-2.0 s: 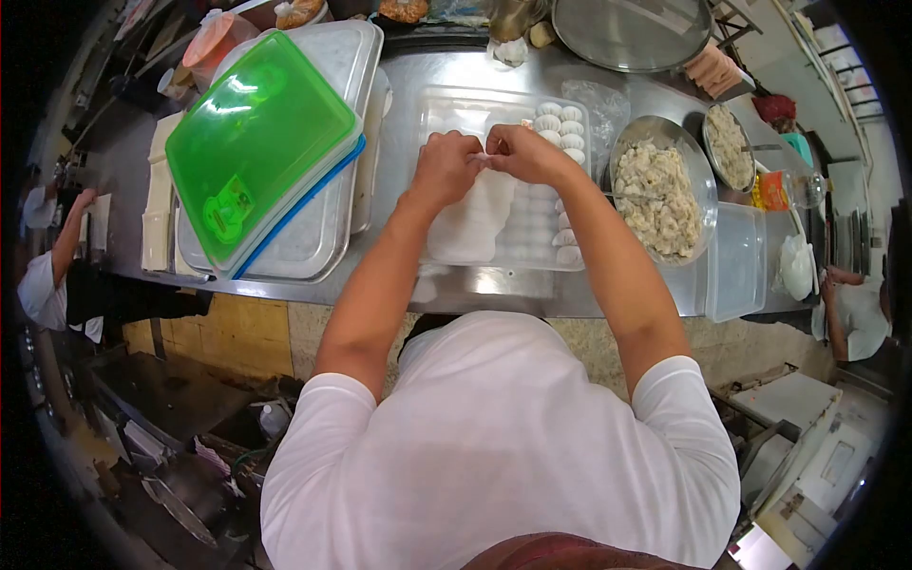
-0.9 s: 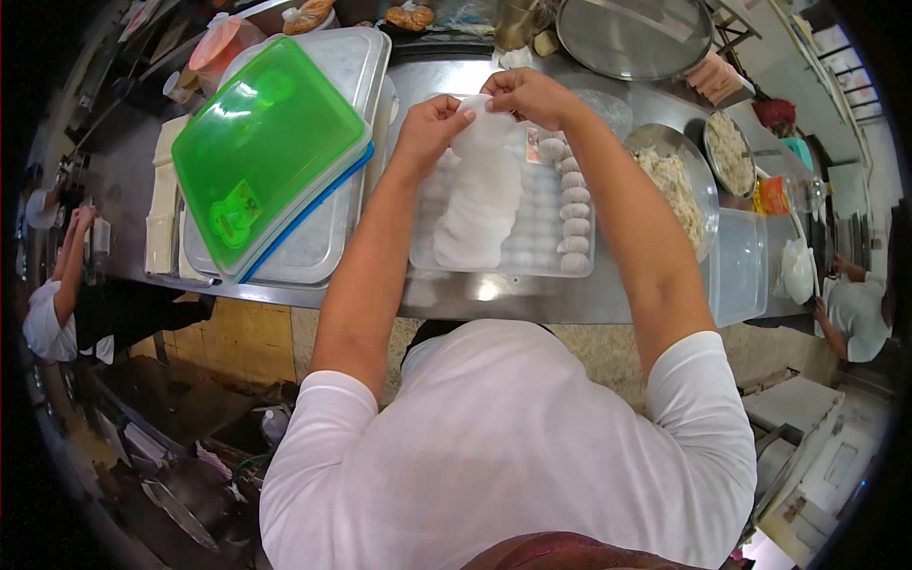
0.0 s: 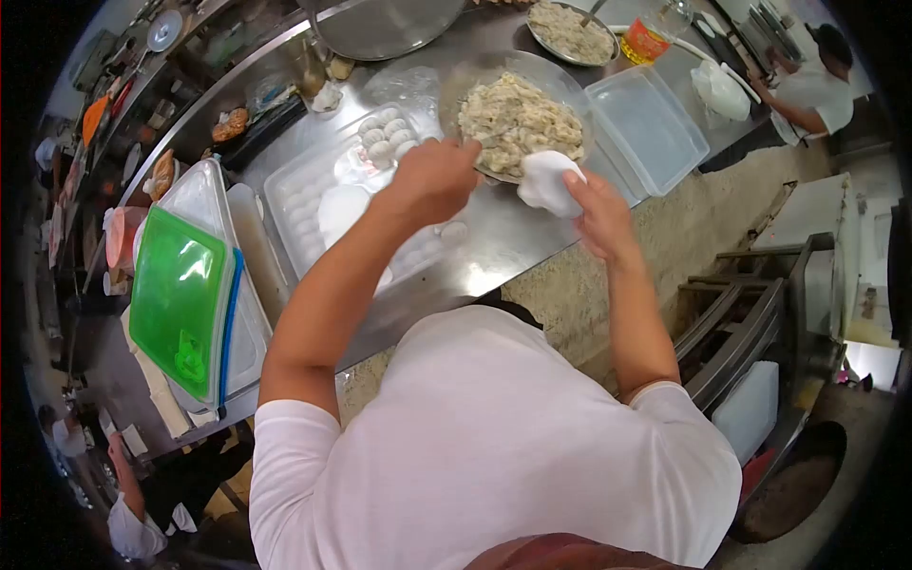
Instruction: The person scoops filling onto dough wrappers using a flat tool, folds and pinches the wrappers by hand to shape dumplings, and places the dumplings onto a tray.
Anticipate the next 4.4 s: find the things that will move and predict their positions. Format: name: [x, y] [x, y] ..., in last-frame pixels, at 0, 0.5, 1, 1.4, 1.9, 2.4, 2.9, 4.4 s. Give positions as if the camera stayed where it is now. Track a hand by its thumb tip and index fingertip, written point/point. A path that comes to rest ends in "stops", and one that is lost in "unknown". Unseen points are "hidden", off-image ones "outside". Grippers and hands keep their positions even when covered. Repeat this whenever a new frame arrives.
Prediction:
round white dumpling wrapper: [550, 184] [589, 211] [577, 208] [570, 197] [565, 198] [574, 201] [584, 201] [323, 333]
flat metal spatula: [489, 138] [497, 132] [518, 175] [534, 189] [527, 185] [550, 201] [515, 173] [484, 190]
left hand: [471, 170]/[462, 151] [458, 144]/[475, 132] [491, 178]/[504, 166] [490, 202]/[514, 182] [494, 199]/[513, 184] [508, 206]/[533, 193] [485, 185]/[503, 173] [343, 355]/[320, 304]
right hand: [564, 170]/[542, 169] [611, 190]/[585, 189] [596, 183]/[575, 184] [585, 172]/[568, 169] [584, 171]/[563, 169] [593, 173]/[567, 176] [600, 175]/[575, 176] [377, 336]/[369, 304]

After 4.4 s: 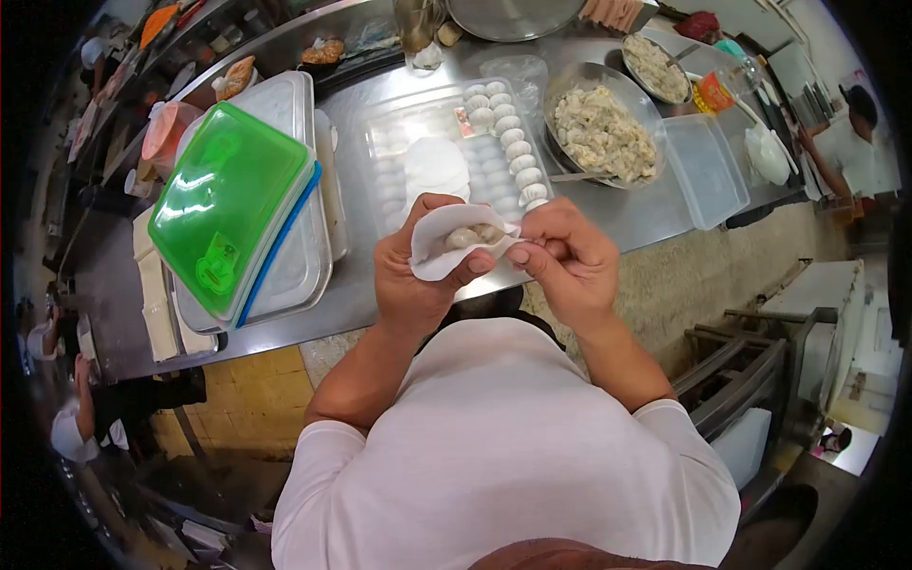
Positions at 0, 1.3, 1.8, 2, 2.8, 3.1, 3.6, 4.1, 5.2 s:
round white dumpling wrapper: [462, 239] [513, 253] [520, 246] [524, 244] [566, 238] [584, 236] [523, 200] [485, 173] [486, 125]
left hand: [490, 263]/[471, 208] [548, 272]/[534, 225] [546, 266]/[529, 232] [537, 265]/[525, 233] [567, 244]/[555, 225] [587, 239]/[576, 209] [522, 197]/[516, 169] [488, 175]/[484, 150] [494, 134]/[474, 110]
right hand: [515, 258]/[523, 221] [554, 256]/[554, 234] [551, 255]/[552, 235] [548, 255]/[549, 239] [587, 242]/[581, 227] [600, 241]/[594, 225] [550, 196]/[549, 193] [513, 168]/[513, 190] [542, 147]/[540, 144]

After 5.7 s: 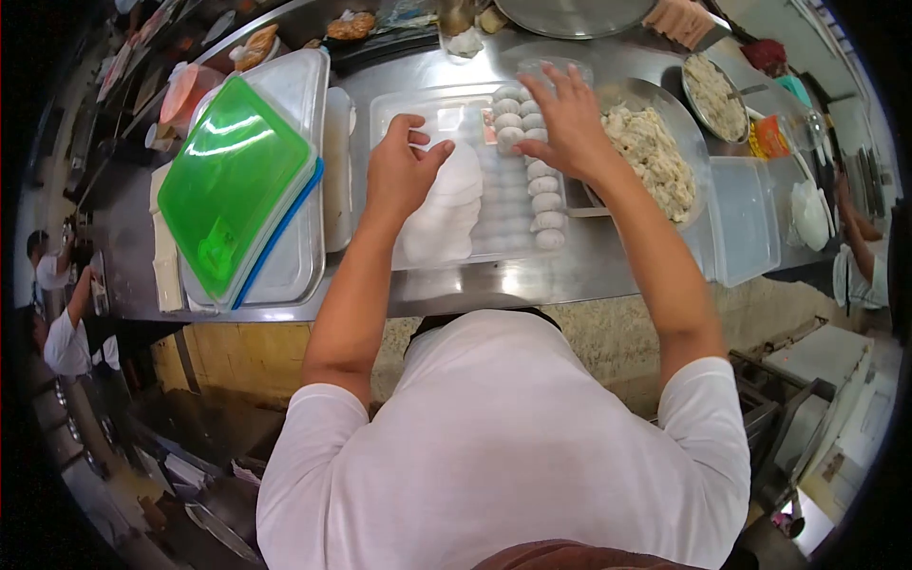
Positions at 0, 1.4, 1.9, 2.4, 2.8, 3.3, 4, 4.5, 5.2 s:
round white dumpling wrapper: [456, 168] [456, 168] [456, 168] [445, 188] [449, 182] [448, 181] [439, 104] [611, 171] [675, 275]
flat metal spatula: [590, 212] [590, 212] [590, 212] [590, 212] [590, 212] [590, 212] [590, 212] [603, 211] [622, 209]
left hand: [451, 145]/[423, 124] [396, 190]/[385, 177] [406, 165]/[395, 150] [429, 172]/[423, 166] [428, 165]/[424, 158] [430, 164]/[430, 159] [416, 94]/[421, 89] [631, 142]/[635, 133] [601, 212]/[620, 201]
right hand: [525, 132]/[527, 79] [442, 185]/[444, 177] [440, 177]/[439, 165] [455, 177]/[456, 166] [459, 167]/[455, 159] [457, 170]/[454, 160] [443, 93]/[435, 87] [671, 162]/[586, 146] [708, 265]/[687, 254]

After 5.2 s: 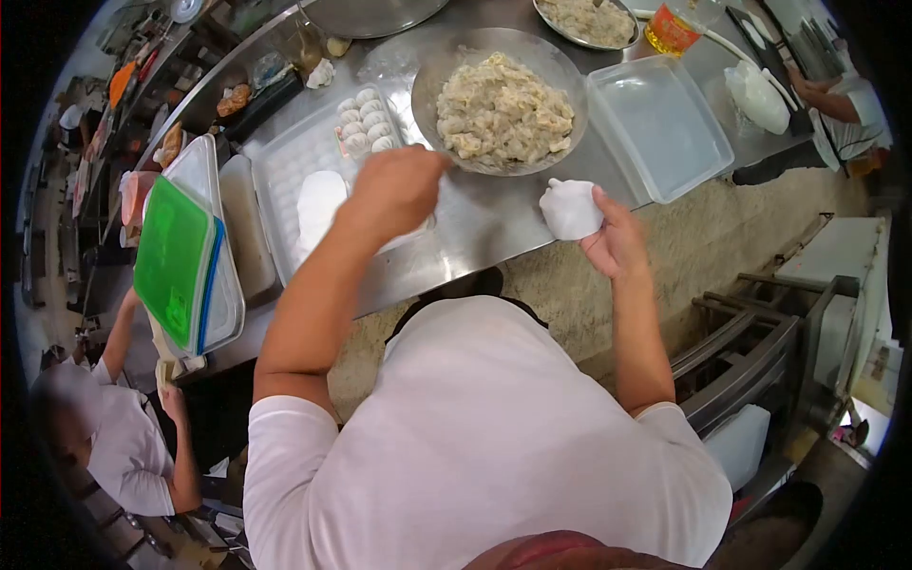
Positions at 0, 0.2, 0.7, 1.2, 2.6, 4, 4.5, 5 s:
round white dumpling wrapper: [570, 209] [550, 215] [541, 200] [544, 189] [495, 193] [218, 320] [230, 331] [227, 337]
flat metal spatula: [459, 164] [473, 171] [478, 166] [485, 169] [435, 178] stops
left hand: [420, 177]/[448, 157] [417, 181]/[444, 164] [430, 184]/[452, 168] [442, 186]/[468, 167] [472, 173]/[486, 184] [257, 311]/[237, 281] [284, 319]/[251, 289] [276, 327]/[246, 305]
right hand: [596, 183]/[569, 181] [578, 188]/[550, 187] [565, 173]/[541, 171] [567, 167]/[544, 162] [514, 170]/[494, 161] [261, 295]/[251, 268] [276, 305]/[263, 294] [262, 315]/[252, 302]

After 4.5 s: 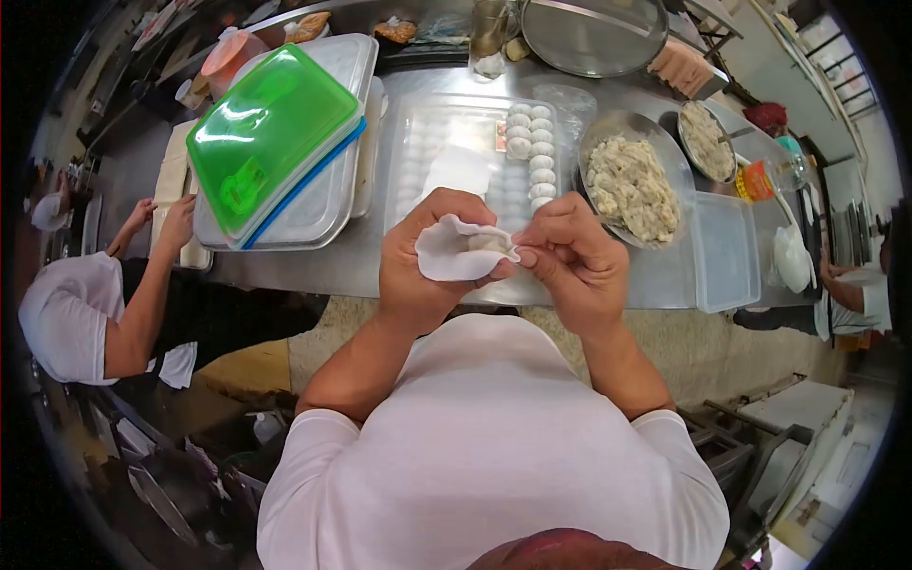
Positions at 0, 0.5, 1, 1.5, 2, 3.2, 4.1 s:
round white dumpling wrapper: [465, 249] [446, 254] [425, 242] [423, 232] [427, 224] [465, 218] [489, 158]
left hand: [514, 270]/[499, 220] [488, 273]/[470, 232] [451, 262]/[436, 222] [443, 255]/[433, 221] [430, 237]/[424, 215] [456, 204]/[469, 188] [494, 171]/[495, 143]
right hand: [517, 252]/[523, 234] [489, 253]/[495, 234] [456, 249]/[460, 231] [452, 243]/[458, 229] [449, 240]/[451, 221] [489, 216]/[493, 212] [509, 215]/[505, 225]

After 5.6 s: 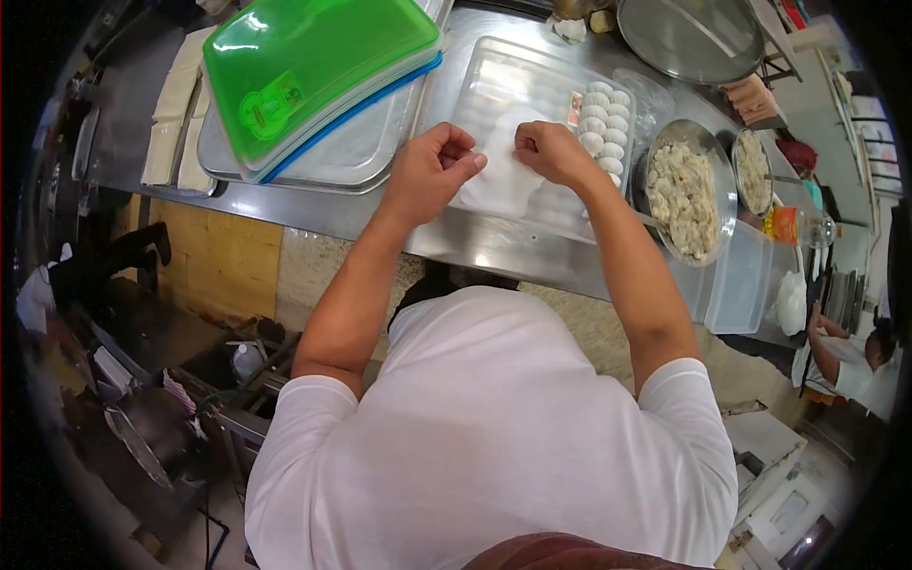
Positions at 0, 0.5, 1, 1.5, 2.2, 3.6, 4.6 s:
round white dumpling wrapper: [509, 148] [509, 148] [509, 148] [516, 139] [558, 116] [664, 304] [665, 275]
flat metal spatula: [648, 219] [648, 219] [648, 219] [648, 219] hidden [685, 213] [684, 260]
left hand: [482, 154]/[471, 145] [484, 160]/[475, 154] [482, 164]/[474, 159] [484, 163]/[477, 156] [508, 138]/[497, 132] [671, 203]/[682, 202] [666, 246]/[680, 251]
right hand: [514, 157]/[527, 149] [516, 153]/[525, 146] [519, 145]/[521, 139] [523, 142]/[525, 131] [566, 105]/[565, 97] [688, 305]/[682, 292] [697, 281]/[684, 266]

